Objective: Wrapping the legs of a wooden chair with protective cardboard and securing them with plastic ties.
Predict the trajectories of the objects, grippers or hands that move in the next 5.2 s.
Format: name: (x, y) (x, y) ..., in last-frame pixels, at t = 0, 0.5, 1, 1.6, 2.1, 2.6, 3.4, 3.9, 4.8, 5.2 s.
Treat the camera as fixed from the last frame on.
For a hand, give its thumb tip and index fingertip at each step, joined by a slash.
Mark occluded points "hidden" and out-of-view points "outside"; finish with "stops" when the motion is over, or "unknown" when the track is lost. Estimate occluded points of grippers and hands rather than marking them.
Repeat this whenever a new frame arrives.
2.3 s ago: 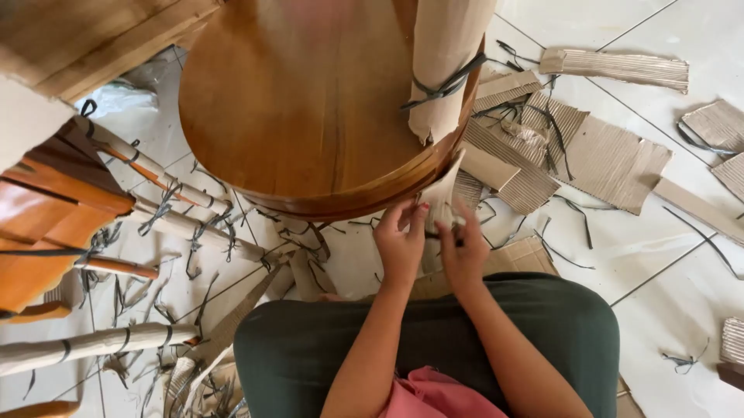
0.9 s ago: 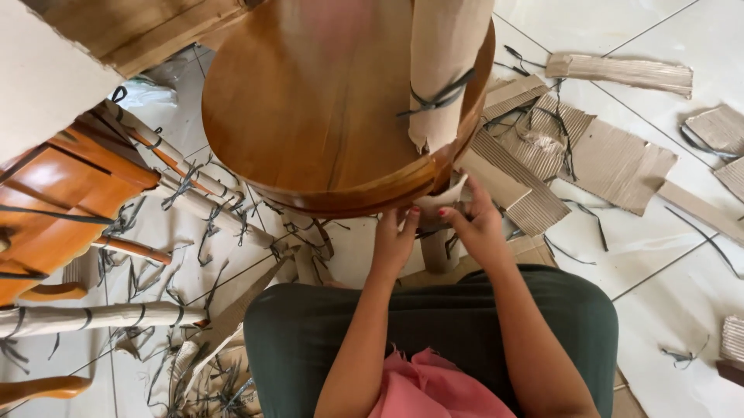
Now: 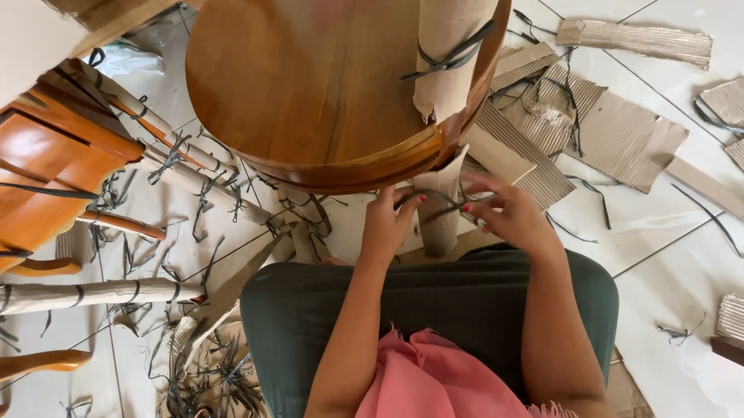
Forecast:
brown cardboard sleeve: (439, 207) (438, 208) (440, 207) (438, 212) (436, 217) (441, 215) (452, 190) (449, 206) (444, 211) (444, 211)
black plastic tie: (437, 199) (457, 201) (492, 204) (460, 185) (423, 190) (447, 194) (469, 186) (466, 191) (450, 192) (445, 191)
left hand: (420, 197)/(393, 161) (425, 202)/(403, 172) (428, 199)/(409, 177) (430, 187)/(417, 169) (407, 187)/(405, 176) (446, 200)/(447, 189) (448, 180)/(461, 170) (453, 188)/(462, 179) (445, 202)/(437, 187) (428, 188)/(433, 193)
right hand: (469, 208)/(466, 175) (445, 201)/(453, 196) (467, 174)/(471, 170) (425, 184)/(442, 154) (428, 179)/(437, 174) (437, 180)/(440, 162) (479, 141)/(471, 145) (468, 186)/(463, 184) (451, 178)/(449, 185) (454, 188)/(451, 193)

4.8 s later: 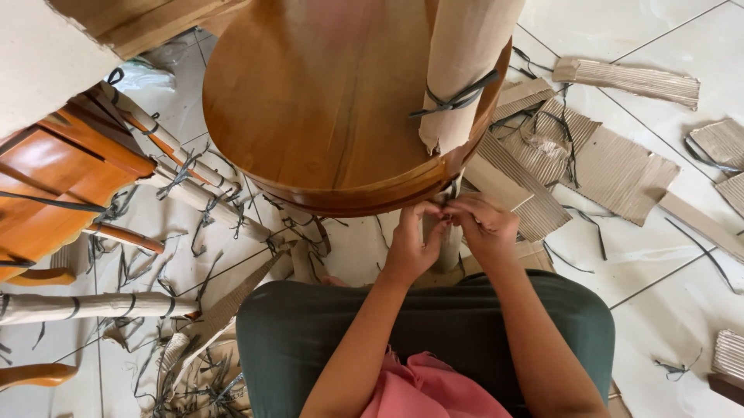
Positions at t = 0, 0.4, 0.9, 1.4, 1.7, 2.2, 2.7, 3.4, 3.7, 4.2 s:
black plastic tie: (448, 214) (443, 213) (442, 213) (440, 204) (434, 208) (430, 204) (438, 211) (447, 209) (440, 211) (438, 202)
left hand: (443, 224)/(435, 208) (426, 209)/(431, 215) (450, 220)/(445, 219) (421, 211)/(429, 231) (413, 221)/(421, 236) (425, 203)/(441, 212) (422, 206)/(419, 213) (436, 206)/(442, 209) (423, 208)/(430, 214) (443, 217)/(428, 206)
right hand: (449, 201)/(446, 207) (452, 210)/(448, 215) (455, 205)/(448, 218) (463, 194)/(457, 198) (463, 180)/(459, 183) (457, 212)/(455, 213) (462, 205)/(462, 210) (450, 216)/(448, 219) (443, 207)/(433, 216) (449, 202)/(455, 199)

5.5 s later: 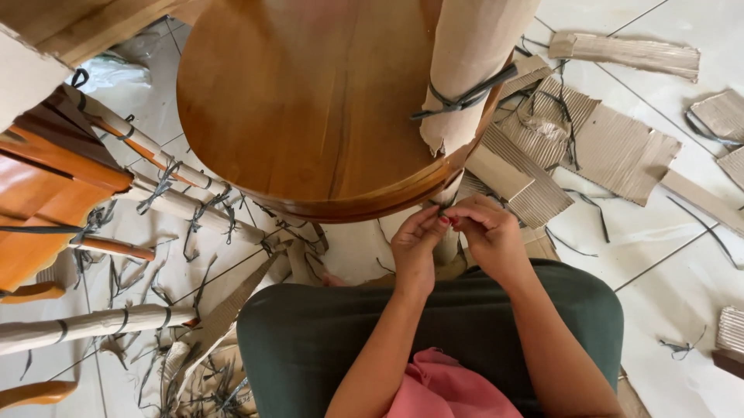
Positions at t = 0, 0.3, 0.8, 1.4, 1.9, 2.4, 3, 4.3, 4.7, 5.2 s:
black plastic tie: hidden hidden hidden (402, 260) (408, 255) (408, 272) (451, 223) (399, 230) (399, 233) (438, 225)
left hand: (447, 216)/(438, 206) (430, 213)/(405, 216) (413, 265)/(404, 246) (402, 309)/(396, 301) (410, 321)/(405, 319) (404, 281)/(402, 265) (419, 217)/(416, 214) (414, 217)/(411, 216) (405, 228)/(408, 225) (434, 221)/(443, 220)
right hand: (452, 215)/(444, 216) (462, 199)/(452, 205) (458, 254)/(457, 251) (401, 279)/(409, 283) (428, 283)/(432, 284) (440, 283)/(441, 280) (450, 224)/(450, 200) (427, 217)/(435, 204) (414, 215)/(439, 211) (448, 229)/(453, 228)

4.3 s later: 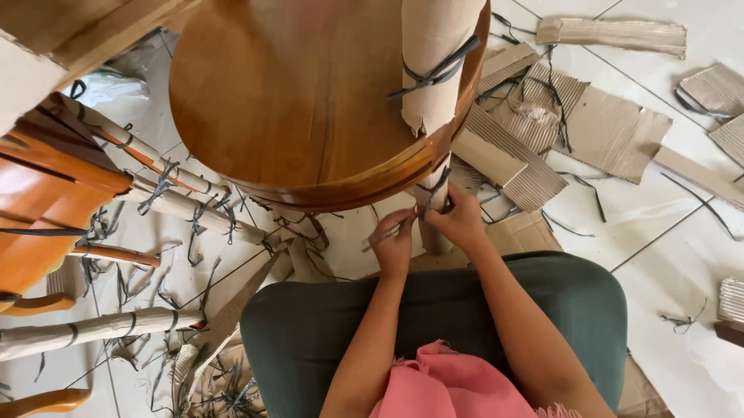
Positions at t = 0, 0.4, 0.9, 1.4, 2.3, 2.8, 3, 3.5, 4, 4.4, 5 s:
black plastic tie: (401, 224) (401, 227) (439, 216) (441, 215) (437, 217) (436, 216) (435, 212) (428, 217) (434, 220) stops
left hand: (415, 210)/(412, 209) (406, 221)/(409, 218) (435, 212)/(443, 211) (435, 215)/(449, 217) (439, 214)/(436, 210) (430, 211)/(434, 210) (424, 210)/(431, 206) (422, 209)/(429, 205) (431, 231)/(443, 232) (431, 230)/(440, 233) (420, 223)/(427, 225)
right hand: (428, 209)/(435, 196) (415, 209)/(440, 203) (449, 220)/(454, 218) (447, 230)/(441, 227) (447, 223)/(448, 221) (439, 213)/(448, 209) (457, 213)/(462, 205) (439, 216)/(439, 219) (446, 222)/(444, 218) (432, 219)/(439, 223) (455, 218)/(448, 237)

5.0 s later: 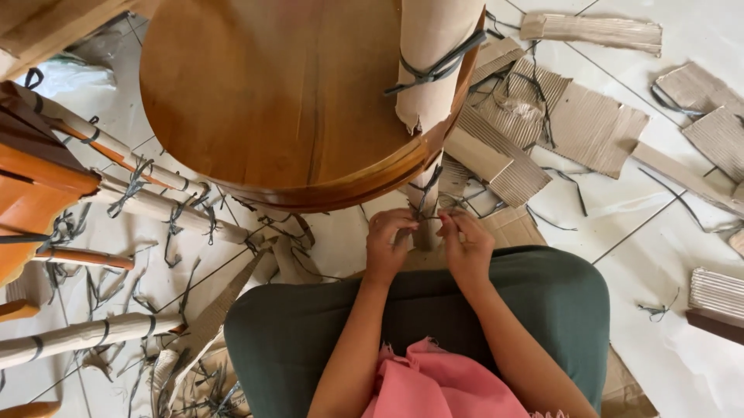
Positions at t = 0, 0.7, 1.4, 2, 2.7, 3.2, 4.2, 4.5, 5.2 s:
left hand: (410, 219)/(418, 221) (397, 203)/(399, 209) (418, 211)/(422, 204) (420, 212)/(423, 206) (421, 221)/(395, 192) (420, 225)/(399, 198) (415, 224)/(398, 197) (414, 223)/(401, 198) (415, 219)/(393, 206)
right hand: (445, 214)/(439, 233) (443, 208)/(437, 215) (436, 229)/(428, 233) (425, 217)/(425, 215) (426, 210)/(429, 209) (431, 212)/(426, 211) (424, 210)/(421, 208) (429, 217)/(423, 212) (425, 217)/(422, 218)

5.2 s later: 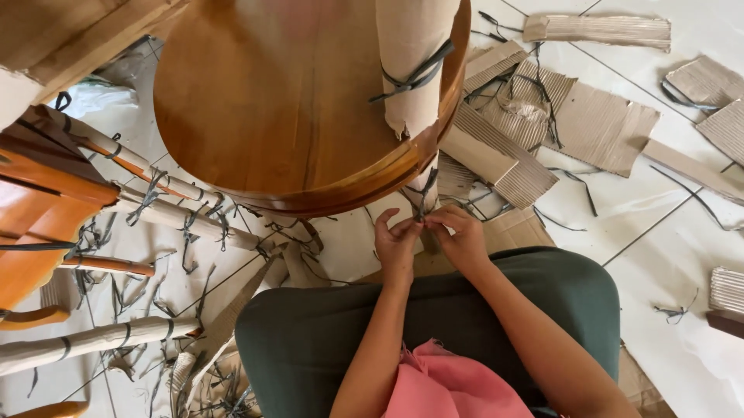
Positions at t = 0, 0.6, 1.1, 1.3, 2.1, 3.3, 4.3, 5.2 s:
left hand: (419, 222)/(397, 210) (404, 219)/(383, 228) (433, 253)/(428, 255) (450, 255)/(448, 246) (453, 278)/(468, 276) (462, 243)/(463, 235) (444, 245)/(444, 241) (465, 216)/(459, 216)
right hand: (427, 220)/(424, 221) (446, 201)/(437, 206) (469, 250)/(469, 236) (474, 245)/(474, 235) (469, 267)/(472, 274) (484, 205)/(485, 220) (491, 188)/(481, 205) (507, 188)/(492, 178)

